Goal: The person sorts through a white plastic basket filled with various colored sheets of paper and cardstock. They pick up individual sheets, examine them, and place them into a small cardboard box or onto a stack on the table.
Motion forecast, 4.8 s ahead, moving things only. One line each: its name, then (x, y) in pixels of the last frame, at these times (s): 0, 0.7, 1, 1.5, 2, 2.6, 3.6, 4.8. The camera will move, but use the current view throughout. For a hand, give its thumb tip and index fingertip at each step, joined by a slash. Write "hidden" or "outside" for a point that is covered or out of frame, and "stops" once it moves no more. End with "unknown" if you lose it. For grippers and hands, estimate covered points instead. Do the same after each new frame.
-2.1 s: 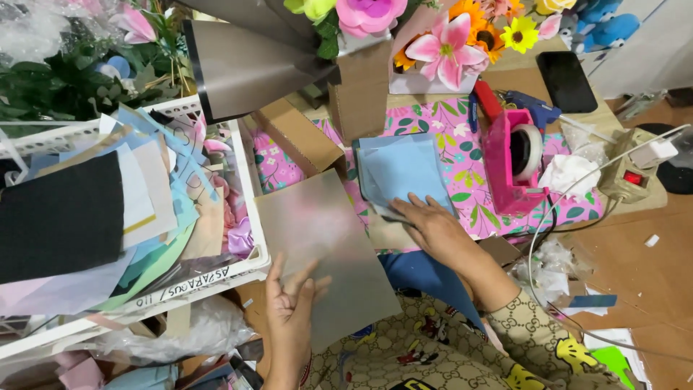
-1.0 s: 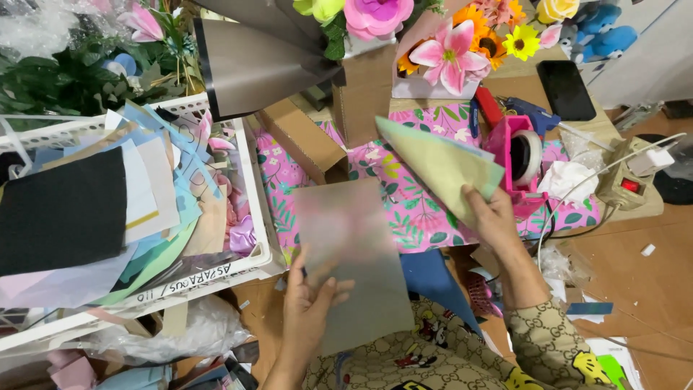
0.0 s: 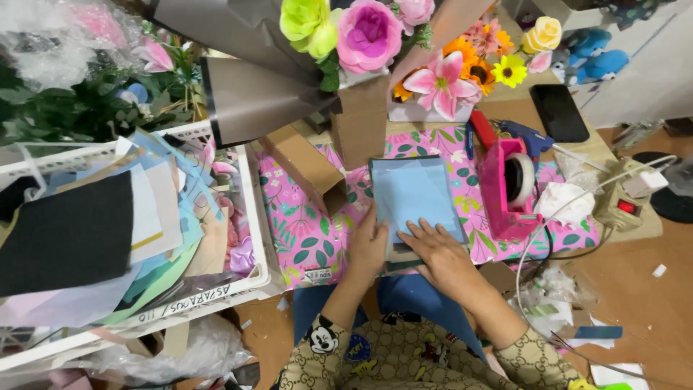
stack of paper sheets with light blue top: (416, 206) (416, 203) (416, 203) (416, 203) (416, 203) (416, 203) (416, 203) (512, 169)
black sheet with gold edge: (65, 232) (65, 232) (89, 223) (191, 245) (412, 257) (408, 231) (329, 261) (417, 228)
left hand: (388, 222)/(377, 200) (148, 250)/(101, 235) (111, 268)/(122, 270) (213, 339)/(216, 313) (365, 297)/(370, 298) (346, 281)/(323, 251) (324, 309)/(300, 295) (401, 271)/(401, 275)
right hand: (417, 267)/(399, 236) (418, 221)/(411, 204) (412, 229)/(404, 214) (409, 232)/(390, 230) (498, 259)/(423, 202) (443, 218)/(439, 201) (413, 266)/(411, 220) (523, 202)/(518, 196)

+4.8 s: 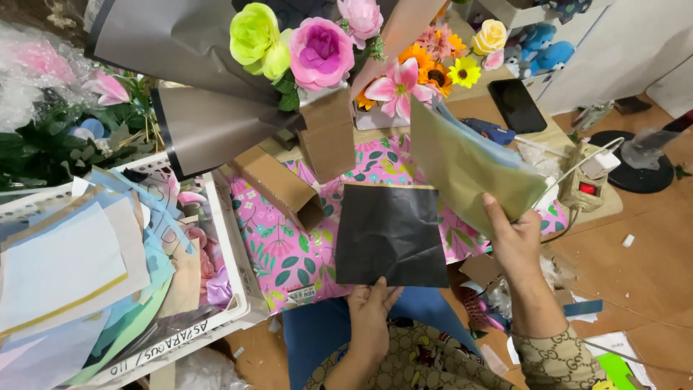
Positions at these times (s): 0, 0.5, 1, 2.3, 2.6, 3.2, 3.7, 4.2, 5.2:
stack of paper sheets with light blue top: (471, 168) (399, 203) (399, 203) (399, 204) (405, 197) (406, 195) (405, 192) (452, 174) (400, 203)
black sheet with gold edge: (391, 235) (327, 295) (329, 291) (329, 276) (312, 277) (324, 277) (326, 278) (371, 257) (354, 202)
left hand: (382, 279)/(382, 283) (326, 333)/(311, 324) (320, 316)/(323, 301) (321, 314)/(316, 300) (308, 318)/(301, 298) (315, 317)/(302, 301) (316, 320)/(299, 306) (356, 299)/(348, 286) (411, 266)/(411, 260)
right hand: (487, 198)/(482, 192) (407, 269)/(394, 224) (418, 243)/(409, 221) (399, 245)/(390, 227) (431, 221)/(433, 233) (427, 225)/(419, 213) (411, 237)/(396, 212) (459, 192)/(459, 197) (391, 254)/(382, 222)

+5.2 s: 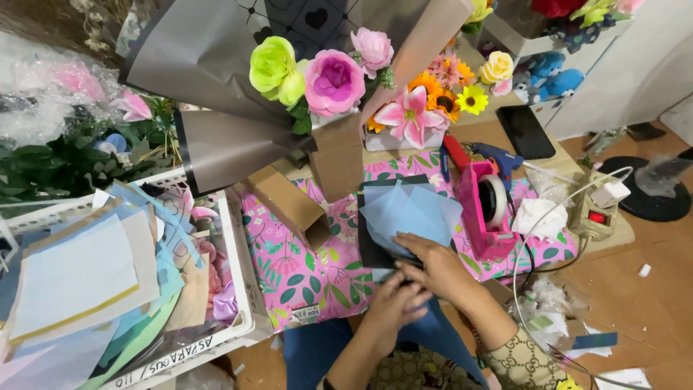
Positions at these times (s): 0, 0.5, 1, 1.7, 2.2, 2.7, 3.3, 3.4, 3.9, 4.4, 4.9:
left hand: (419, 281)/(419, 276) (390, 259)/(367, 236) (396, 249)/(396, 238) (378, 255)/(391, 237) (364, 251)/(372, 230) (365, 246)/(370, 232) (367, 251)/(362, 231) (367, 251)/(359, 229) (365, 249)/(370, 237) stops
right hand: (400, 269)/(392, 237) (431, 236)/(439, 204) (433, 209)/(424, 189) (432, 242)/(438, 196) (431, 234)/(431, 210) (424, 240)/(422, 215) (435, 238)/(433, 223) (436, 237)/(434, 223) (433, 238)/(425, 230) (435, 234)/(427, 226) (437, 233)/(430, 222)

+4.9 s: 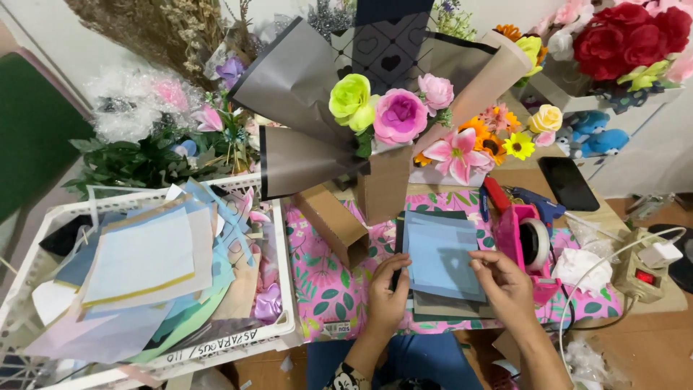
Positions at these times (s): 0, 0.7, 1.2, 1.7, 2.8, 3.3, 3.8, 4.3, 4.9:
stack of paper sheets with light blue top: (444, 257) (444, 257) (444, 257) (444, 257) (444, 257) (444, 257) (444, 257) (444, 257) (428, 248)
pale blue sheet with gold edge: (141, 257) (141, 257) (148, 253) (155, 266) (419, 312) (385, 316) (353, 304) (413, 291) (331, 264)
left hand: (404, 270)/(411, 262) (214, 300)/(209, 291) (204, 268)/(185, 270) (134, 293)/(139, 274) (369, 328)/(377, 309) (353, 338)/(356, 332) (325, 340)/(325, 330) (375, 319)/(384, 308) (313, 314)/(316, 304)
right hand: (476, 265)/(469, 254) (423, 267)/(415, 259) (414, 275)/(407, 270) (406, 277)/(396, 271) (443, 313)/(434, 305) (448, 287)/(443, 275) (429, 288)/(428, 260) (466, 280)/(463, 260) (424, 285)/(417, 258)

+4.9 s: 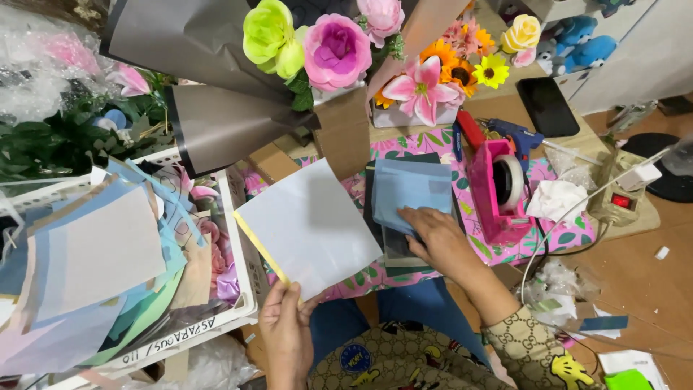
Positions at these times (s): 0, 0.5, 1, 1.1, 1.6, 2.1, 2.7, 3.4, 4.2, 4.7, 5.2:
stack of paper sheets with light blue top: (413, 197) (457, 169) (414, 206) (411, 212) (411, 212) (411, 212) (411, 212) (411, 212) (411, 212) (411, 212) (406, 200)
pale blue sheet with gold edge: (309, 230) (380, 246) hidden hidden hidden hidden hidden hidden hidden hidden hidden
pale pink translucent sheet: (97, 251) (97, 251) (97, 251) (97, 251) (97, 251) (97, 251) (56, 286) (310, 288) (298, 284) (298, 289) (307, 298)
left hand: (295, 284)/(298, 274) (351, 286)/(359, 276) (393, 234)/(384, 219) (390, 238)/(376, 219) (329, 295)/(325, 277) (179, 269)/(147, 250) (142, 278)/(141, 282) (321, 341)/(324, 334) (284, 321)/(275, 305) (289, 325)/(280, 302) (294, 324)/(284, 307)
right hand: (410, 237)/(400, 211) (469, 199)/(475, 176) (426, 241)/(414, 211) (415, 255)/(409, 216) (405, 243)/(394, 224) (353, 256)/(343, 250) (348, 266)/(335, 258) (357, 272)/(348, 222) (396, 271)/(395, 225) (407, 262)/(399, 222) (428, 236)/(407, 212)

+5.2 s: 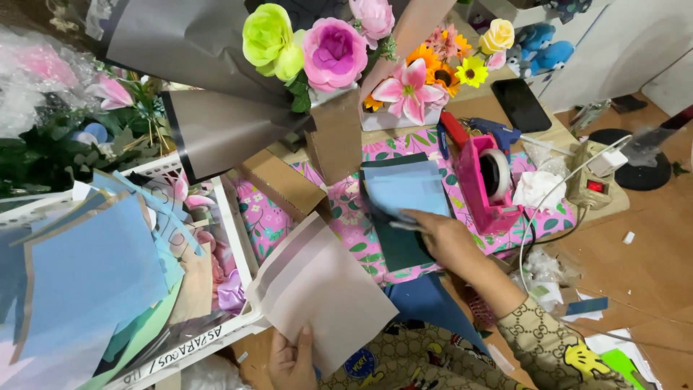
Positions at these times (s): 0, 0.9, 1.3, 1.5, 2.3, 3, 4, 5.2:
stack of paper sheets with light blue top: (406, 195) (477, 162) (417, 202) (416, 202) (416, 202) (416, 202) (416, 202) (462, 159)
pale pink translucent sheet: (322, 295) (411, 213) hidden hidden hidden hidden hidden (442, 220)
blue sheet with tan border: (92, 273) (92, 273) (92, 273) (92, 273) (112, 269) (291, 255) (302, 289) (400, 215)
left hand: (305, 326)/(293, 310) (383, 232)/(380, 209) (384, 221)/(379, 200) (373, 238)/(362, 213) (176, 287)/(180, 290) (315, 325)/(328, 318) (288, 333)/(297, 358) (380, 222)/(377, 205)
right hand: (428, 229)/(406, 207) (489, 201)/(488, 190) (433, 247)/(409, 224) (419, 258)/(407, 222) (367, 268)/(354, 245) (337, 274)/(328, 216) (405, 252)/(402, 210) (485, 184)/(483, 190)

